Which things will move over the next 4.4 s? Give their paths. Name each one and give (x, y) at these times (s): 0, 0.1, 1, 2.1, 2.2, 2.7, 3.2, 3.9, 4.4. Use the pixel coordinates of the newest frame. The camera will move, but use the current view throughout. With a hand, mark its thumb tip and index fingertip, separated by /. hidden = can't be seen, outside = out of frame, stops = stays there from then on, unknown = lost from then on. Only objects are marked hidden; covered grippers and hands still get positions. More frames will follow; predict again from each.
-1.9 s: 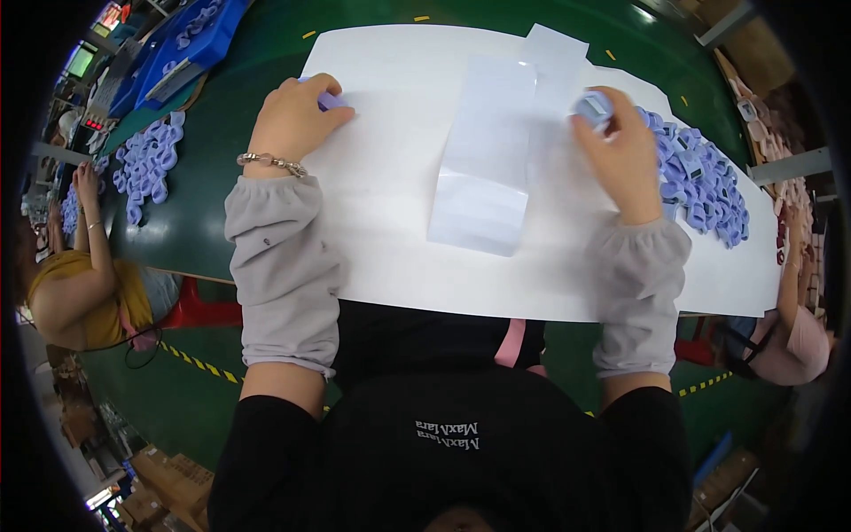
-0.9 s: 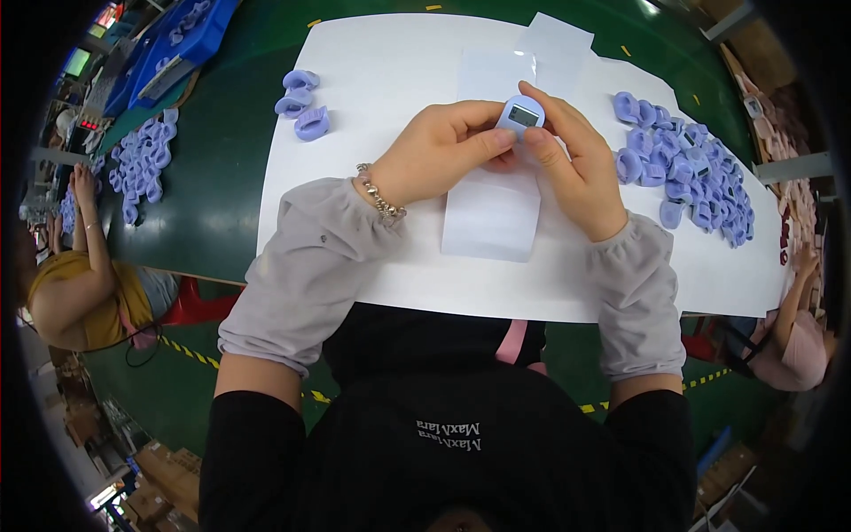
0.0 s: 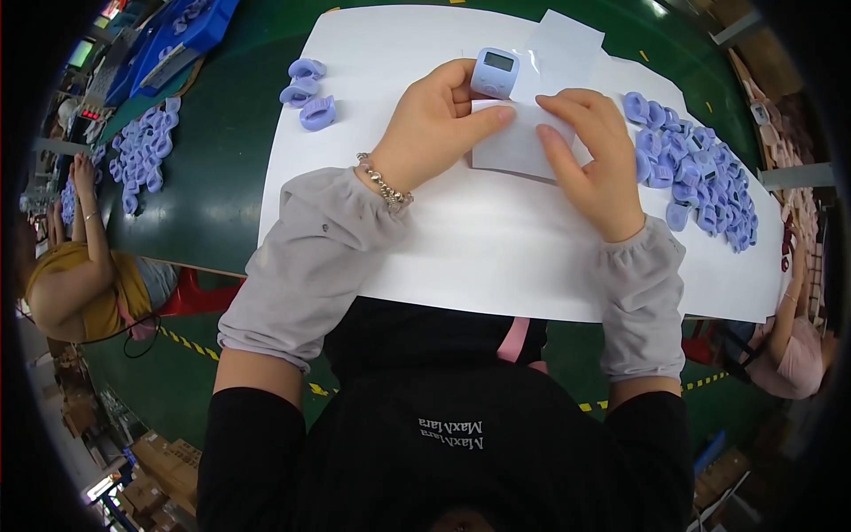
lavender finger counter: (496, 72) (502, 77) (507, 78) (494, 66) (491, 62) (498, 68) (495, 67) (506, 76) (536, 122)
glossy white sheet of screen films: (521, 136) (519, 138) (514, 141) (510, 138) (512, 137) (515, 140) (512, 140) (518, 143) (518, 168)
left hand: (512, 115)/(503, 78) (512, 116)/(505, 80) (514, 120)/(508, 82) (504, 113)/(494, 80) (507, 111)/(494, 76) (511, 124)/(504, 83) (511, 119)/(504, 82) (512, 124)/(509, 85) (529, 140)/(534, 121)
right hand: (548, 133)/(545, 105) (555, 127)/(548, 103) (548, 129)/(542, 111) (541, 135)/(547, 115) (544, 132)/(554, 111) (533, 136)/(546, 123) (538, 132)/(550, 123) (547, 144)/(552, 137) (554, 141)/(553, 135)

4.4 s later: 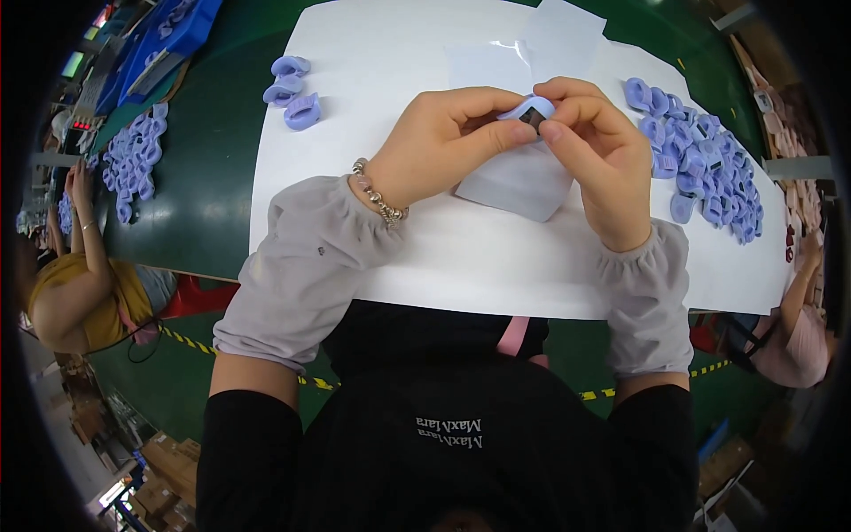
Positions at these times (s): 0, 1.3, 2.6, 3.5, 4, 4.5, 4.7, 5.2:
lavender finger counter: (531, 114) (531, 112) hidden (722, 323) stops
lavender finger counter: (282, 92) (282, 92) hidden (529, 94) (523, 94) (482, 59) (498, 74) (482, 53)
lavender finger counter: (302, 112) (302, 112) (310, 114) (317, 136) stops
lavender finger counter: (290, 68) (290, 68) (298, 64) (356, 84) stops
left hand: (525, 132)/(530, 111) (523, 135)/(527, 113) (302, 50)/(281, 26) (508, 121)/(513, 69) (504, 118)/(514, 97) (480, 78)/(489, 68) (486, 94)/(494, 76) (472, 69)/(485, 54)
right hand: (551, 133)/(550, 126) (549, 133)/(549, 125) (676, 107)/(588, 51) (526, 130)/(523, 103) (541, 133)/(547, 100) (744, 335)/(746, 332) (737, 296)/(747, 286) (534, 188)/(528, 150)

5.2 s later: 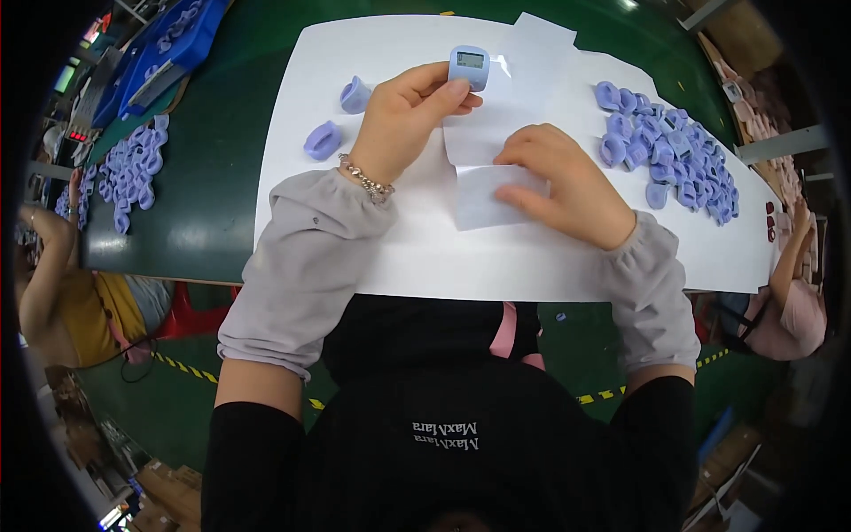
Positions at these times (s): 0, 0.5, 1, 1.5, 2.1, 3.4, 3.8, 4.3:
lavender finger counter: (468, 68) (456, 55) (458, 66) (462, 69) (476, 77) (506, 104) stops
glossy white sheet of screen films: (489, 153) (496, 116) (490, 134) (489, 134) (497, 138) (493, 157) stops
left hand: (460, 82)/(469, 69) (484, 107)/(464, 60) (475, 100)/(461, 70) (481, 102)/(470, 77) (487, 113)/(481, 82) (498, 128)/(502, 110) stops
right hand: (518, 185)/(511, 151) (516, 108)/(511, 84) (506, 113)/(507, 95) (508, 113)/(512, 97) (521, 126)/(525, 125) (523, 124)/(528, 119) (523, 124)/(529, 121) (543, 101)/(526, 89)

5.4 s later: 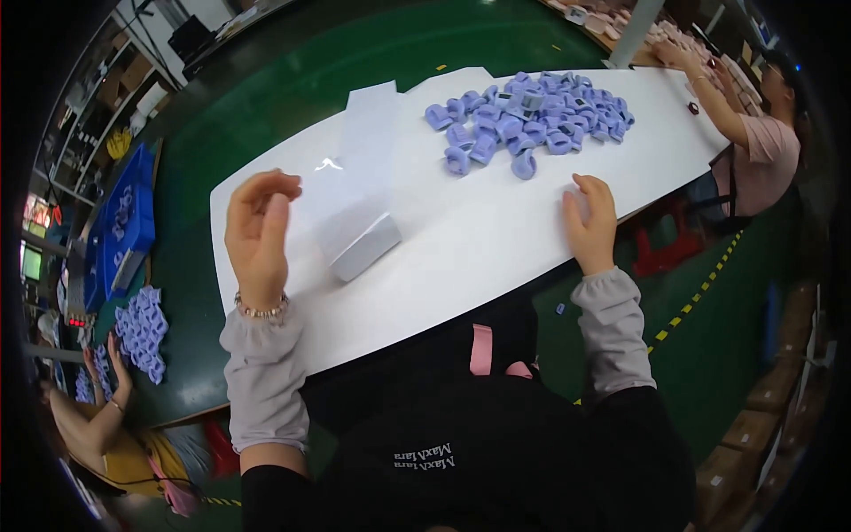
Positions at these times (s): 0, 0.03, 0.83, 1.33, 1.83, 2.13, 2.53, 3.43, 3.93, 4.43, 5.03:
lavender finger counter: (560, 309) (560, 309) (560, 309) (549, 327) (571, 269) (596, 250) (645, 208) (536, 159) stops
lavender finger counter: (251, 273) (251, 273) (251, 273) (251, 273) (251, 273) (251, 273) (269, 251) (321, 195) (342, 197) stops
left hand: (280, 197)/(279, 170) (308, 203)/(309, 174) (581, 254)/(588, 192) (553, 262)/(572, 238) (576, 263)/(585, 207) (601, 259)/(621, 228) (328, 256)/(330, 229) (306, 189)/(320, 200) (334, 207)/(350, 211) (335, 213)/(338, 192) (337, 215)/(347, 195)
right hand: (573, 194)/(582, 171) (573, 195)/(581, 174) (547, 330)/(550, 331) (530, 326)/(535, 327) (573, 277)/(569, 278) (533, 265)/(536, 261) (641, 206)/(655, 203) (354, 220)/(320, 183) (354, 214)/(325, 181) (353, 202)/(332, 174) (349, 210)/(329, 174)

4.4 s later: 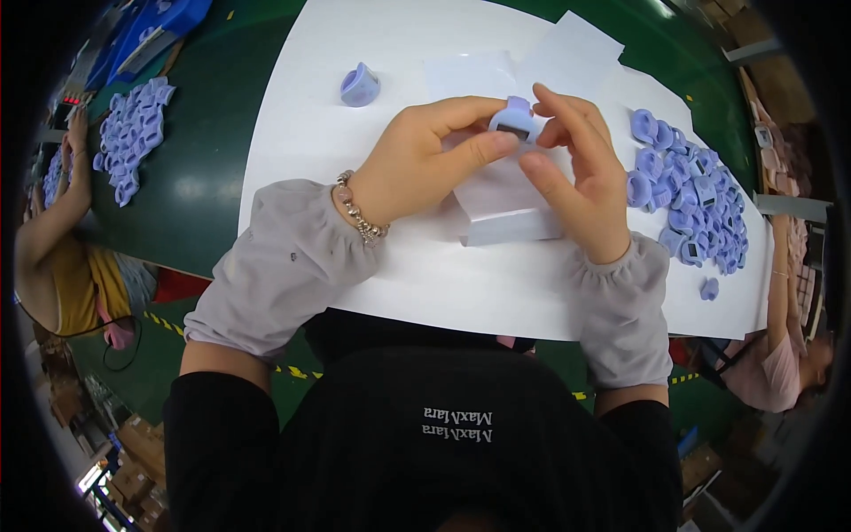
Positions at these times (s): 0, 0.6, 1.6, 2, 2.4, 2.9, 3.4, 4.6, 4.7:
lavender finger counter: (516, 122) (522, 129) (526, 140) (494, 98) (487, 89) (476, 70) (475, 75) stops
glossy white sheet of screen films: (493, 176) (493, 176) (493, 176) (493, 176) (514, 142) (504, 144) (503, 150) stops
left hand: (502, 150)/(516, 123) (507, 157)/(526, 136) (510, 160)/(528, 150) (499, 127)/(510, 120) (510, 162)/(489, 85) (495, 163)/(477, 66) (490, 137)/(466, 69) (496, 124)/(472, 70) (497, 124)/(473, 72)
right hand: (532, 154)/(531, 99) (522, 161)/(531, 98) (527, 168)/(524, 109) (541, 193)/(549, 138) (549, 143)/(544, 135) (538, 160)/(541, 136) (538, 150)/(541, 141) (542, 146)/(542, 127) (540, 148)/(541, 131)

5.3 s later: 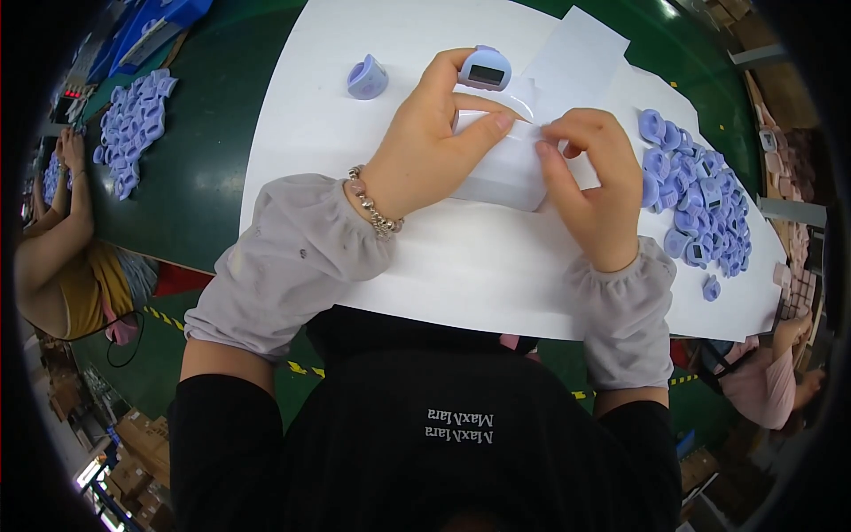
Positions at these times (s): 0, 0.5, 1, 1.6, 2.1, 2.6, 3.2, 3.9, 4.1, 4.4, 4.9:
lavender finger counter: (485, 69) (475, 62) (520, 116) (538, 141) (538, 142) (542, 157) (655, 123) hidden hidden hidden hidden
lavender finger counter: (367, 78) (367, 78) (367, 78) (367, 78) (367, 78) (367, 78) (366, 72) (517, 96) (518, 94) (502, 84) (493, 69)
glossy white sheet of screen films: (505, 154) (501, 155) (511, 171) (509, 188) (510, 189) (511, 195) (474, 195) (474, 195) (474, 195) (503, 163) (505, 157)
left hand: (505, 122)/(486, 68) (506, 116)/(482, 63) (519, 137)/(517, 118) (524, 168)/(535, 137) (525, 168)/(535, 137) (532, 180)/(541, 148) (371, 70)/(349, 66) (503, 117)/(518, 99) (501, 116)/(513, 100) (508, 125)/(514, 96) (506, 125)/(506, 79)
right hand: (550, 149)/(548, 127) (554, 154)/(554, 137) (569, 157)/(570, 148) (556, 162)/(563, 156) (556, 164)/(560, 157) (546, 162)/(546, 128) (644, 132)/(662, 112) (542, 163)/(548, 121) (509, 230)/(512, 197) (535, 175)/(539, 149) (553, 147)/(555, 131)

